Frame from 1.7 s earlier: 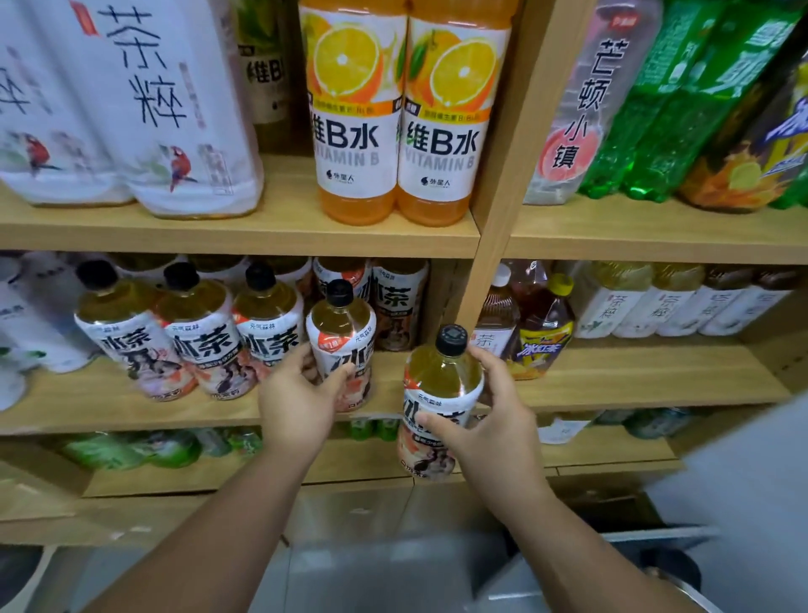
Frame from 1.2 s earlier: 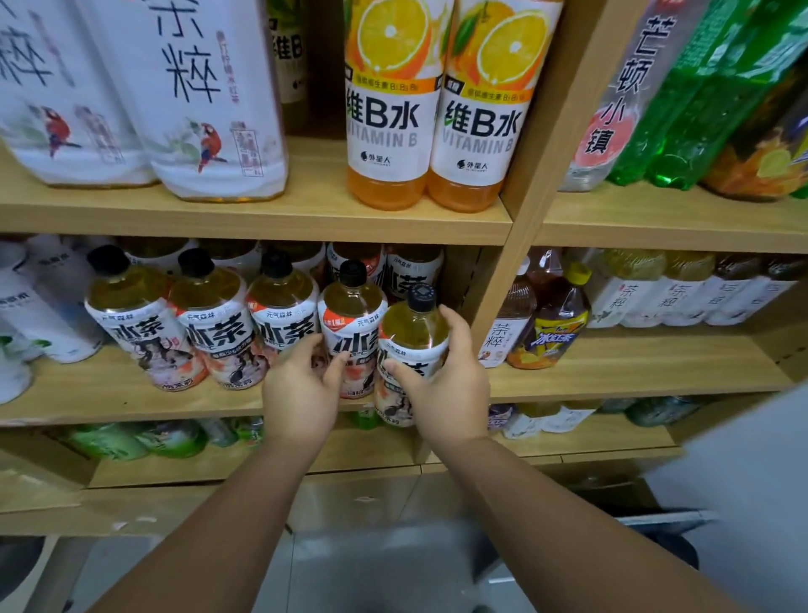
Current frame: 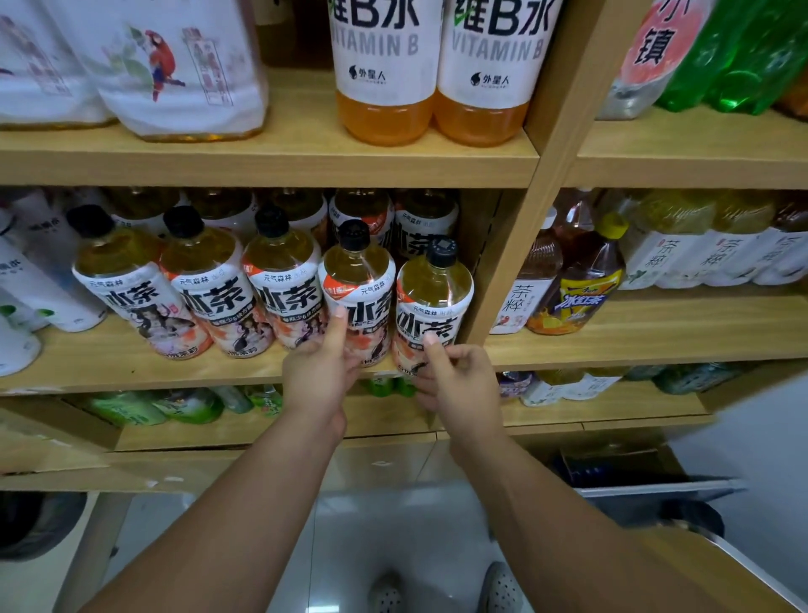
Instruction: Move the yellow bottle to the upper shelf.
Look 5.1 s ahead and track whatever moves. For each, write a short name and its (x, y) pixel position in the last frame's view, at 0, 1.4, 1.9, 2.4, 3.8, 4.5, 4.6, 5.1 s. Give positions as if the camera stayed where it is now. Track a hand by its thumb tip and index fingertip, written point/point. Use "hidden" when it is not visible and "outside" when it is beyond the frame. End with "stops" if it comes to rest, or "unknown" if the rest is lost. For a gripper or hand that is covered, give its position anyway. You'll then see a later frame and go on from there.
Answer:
black-capped iced tea bottle with red-marked label: (359, 294) (364, 284) (375, 285) stops
black-capped iced tea bottle: (431, 310) (436, 280) (451, 288) stops
yellow tea bottle with green leaf label: hidden hidden hidden (593, 383) (595, 391) (745, 373) (760, 345) (737, 299)
yellow tea bottle with blossom label: hidden hidden hidden (639, 379) (623, 396) outside outside (776, 287)
left hand: (343, 307)/(353, 333) (367, 320)/(370, 330) (568, 342)/(565, 338) (600, 410)/(578, 393) (592, 403)/(584, 394) (742, 393)/(713, 338) (760, 364)/(729, 307) (759, 312)/(701, 258)
right hand: (423, 338)/(437, 354) (445, 349)/(440, 339) (624, 339)/(611, 347) (657, 386)/(657, 379) (620, 410)/(633, 375) outside outside (782, 303)/(807, 249)

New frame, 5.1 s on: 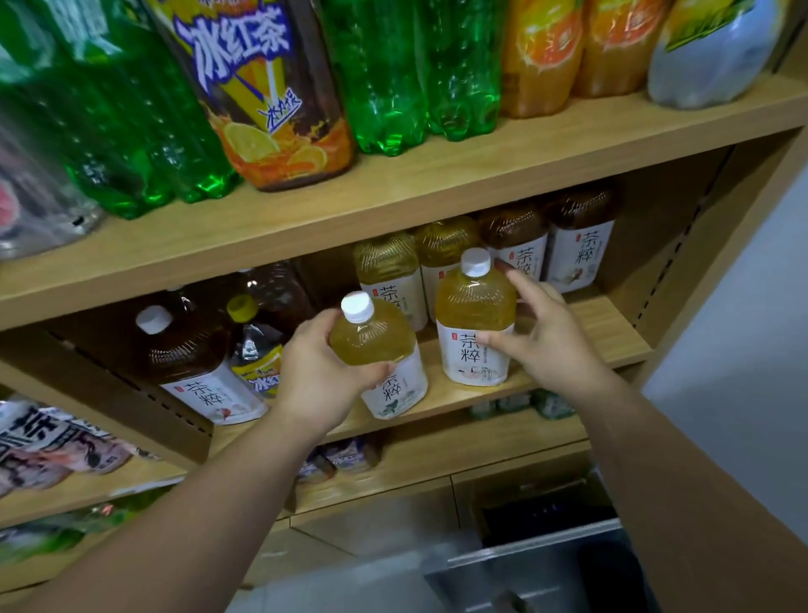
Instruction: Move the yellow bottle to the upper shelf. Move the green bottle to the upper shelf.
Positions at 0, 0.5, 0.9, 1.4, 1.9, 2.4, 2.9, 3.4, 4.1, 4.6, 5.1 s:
yellow tea bottle with green leaf label: (380, 355) (383, 338) (389, 321) (391, 311) stops
yellow tea bottle with blossom label: (475, 319) (475, 319) (467, 305) (459, 296) stops
dark tea bottle with white cap: (199, 370) (199, 370) (199, 370) (199, 370) (199, 370) (241, 358) (253, 360) (271, 360) (293, 404) (491, 355) (567, 289)
yellow-capped iced black tea bottle: (259, 350) (259, 350) (259, 350) (259, 350) (259, 350) (268, 355) (283, 363) (305, 383) (370, 421) (618, 428) (702, 427)
left hand: (401, 366)/(361, 312) (384, 352)/(358, 333) (388, 333)/(373, 329) (388, 321)/(376, 318) (360, 359)/(332, 331) (207, 380)/(160, 314) (213, 377)/(197, 313) (239, 391)/(191, 349) (261, 446)/(215, 386) (502, 384)/(485, 308) (600, 295)/(574, 240)
right hand: (479, 336)/(502, 268) (485, 343)/(512, 292) (483, 320)/(488, 290) (474, 310)/(474, 301) (432, 332)/(479, 290) (246, 370)/(271, 295) (267, 383)/(279, 316) (289, 401)/(296, 326) (359, 440)/(361, 367) (606, 454)/(639, 371) (687, 448)/(741, 377)

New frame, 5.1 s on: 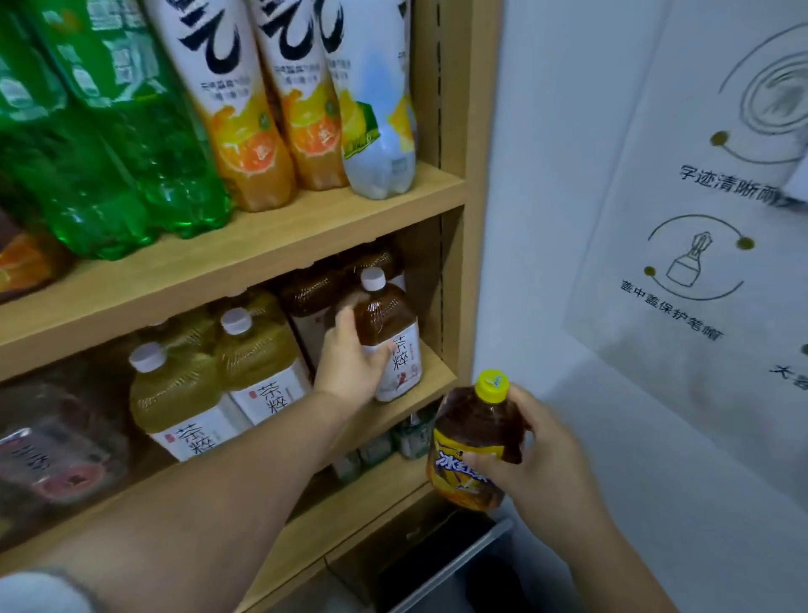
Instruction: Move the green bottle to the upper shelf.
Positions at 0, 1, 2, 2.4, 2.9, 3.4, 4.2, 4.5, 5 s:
dark tea bottle with white cap: (386, 336) (312, 376) stops
yellow-capped iced black tea bottle: (473, 442) (425, 487) (271, 532) (261, 527) (245, 521) (251, 530) stops
left hand: (391, 343)/(362, 299) (378, 374)/(359, 319) (251, 564)/(235, 528) (201, 595)/(191, 564) (194, 579)/(198, 546) outside/(178, 593) outside outside outside
right hand: (467, 464)/(481, 394) (415, 509)/(425, 438) (265, 558)/(263, 512) (261, 547)/(263, 490) (248, 537)/(247, 481) (237, 571)/(253, 515) (22, 538)/(67, 354) outside outside

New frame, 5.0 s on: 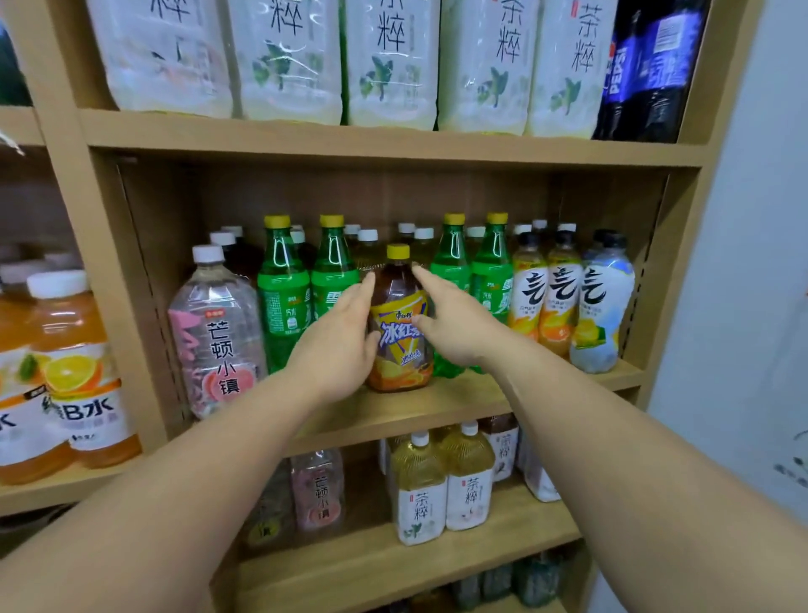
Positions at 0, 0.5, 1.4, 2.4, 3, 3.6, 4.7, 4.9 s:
yellow-capped iced black tea bottle: (399, 322) (402, 321) (436, 339) (416, 335) (431, 349) (529, 595) outside outside
green Sprite bottle: (332, 272) (332, 272) (336, 306) (333, 302) (350, 329) (396, 592) outside outside
left hand: (382, 328)/(370, 265) (387, 327)/(372, 273) (365, 297)/(326, 251) (349, 223)/(328, 238) (373, 245)/(344, 263) (415, 515)/(404, 520) outside outside
right hand: (411, 314)/(416, 260) (407, 323)/(416, 271) (435, 342)/(439, 283) (406, 316)/(423, 268) (425, 367)/(430, 293) outside/(502, 514) outside/(443, 601) outside/(456, 603)

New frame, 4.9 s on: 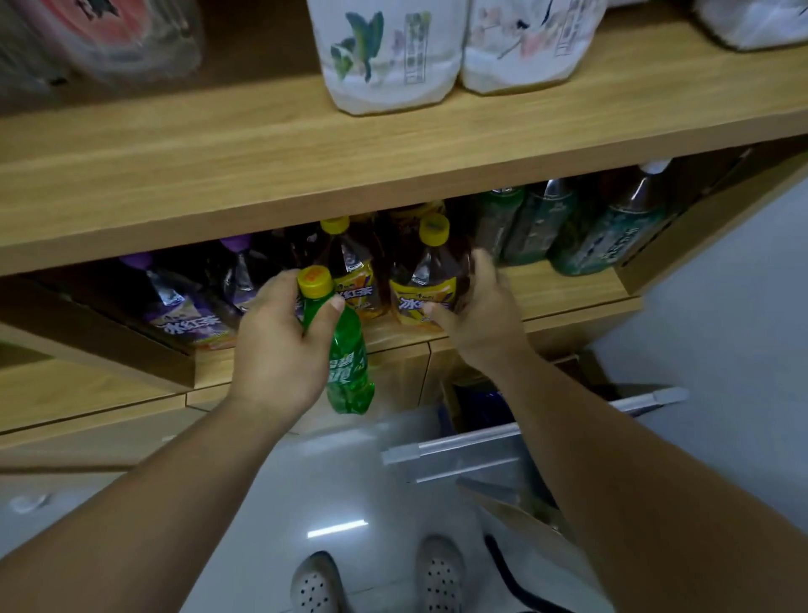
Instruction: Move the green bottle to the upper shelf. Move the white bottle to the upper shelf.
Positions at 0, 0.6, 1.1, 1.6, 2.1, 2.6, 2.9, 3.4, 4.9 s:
yellow-capped iced black tea bottle: (427, 272) (427, 257) (578, 181) (578, 181) hidden hidden hidden hidden hidden
green Sprite bottle: (338, 344) (344, 333) (437, 291) hidden hidden hidden hidden hidden hidden
left hand: (333, 295)/(325, 288) (345, 290)/(338, 280) (473, 119)/(438, 110) unknown
right hand: (424, 309)/(464, 261) (418, 280)/(444, 274) (465, 334)/(469, 227) unknown

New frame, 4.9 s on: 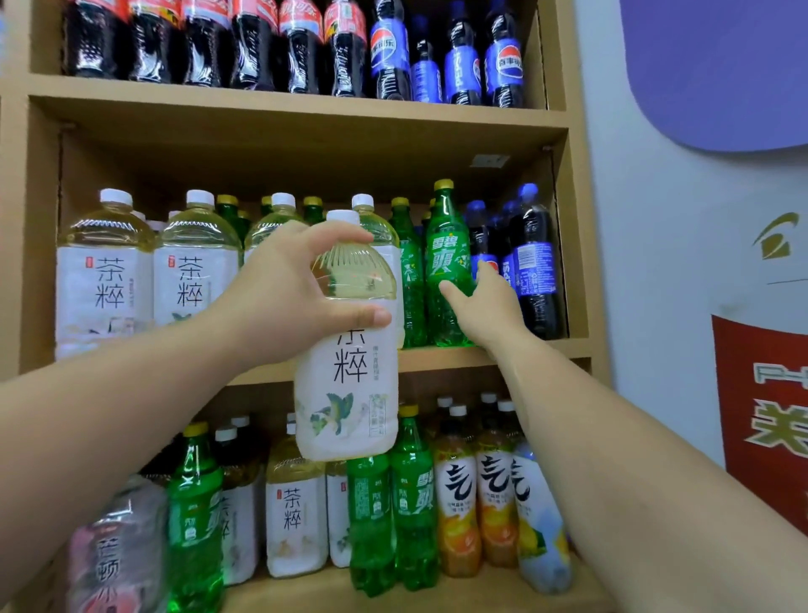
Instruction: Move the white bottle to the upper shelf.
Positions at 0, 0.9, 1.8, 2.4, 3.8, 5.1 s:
pale tea bottle with white label: (346, 339) (274, 554) (282, 534) (306, 521) (372, 605) (372, 605)
green Sprite bottle: (370, 518) (370, 518) (370, 518) (375, 513) (374, 458) (434, 246)
green Sprite bottle: (413, 499) (413, 499) (412, 509) (432, 524) (459, 474) (498, 262)
left hand: (391, 313)/(376, 236) (307, 540)/(293, 462) (300, 568)/(246, 485) (322, 550)/(280, 479) (400, 470)/(380, 419) (464, 275)/(454, 213)
right hand: (442, 281)/(477, 266) (326, 581)/(339, 543) (343, 436)/(382, 418) (362, 447)/(387, 460) (430, 354)/(421, 349) (473, 251)/(483, 193)

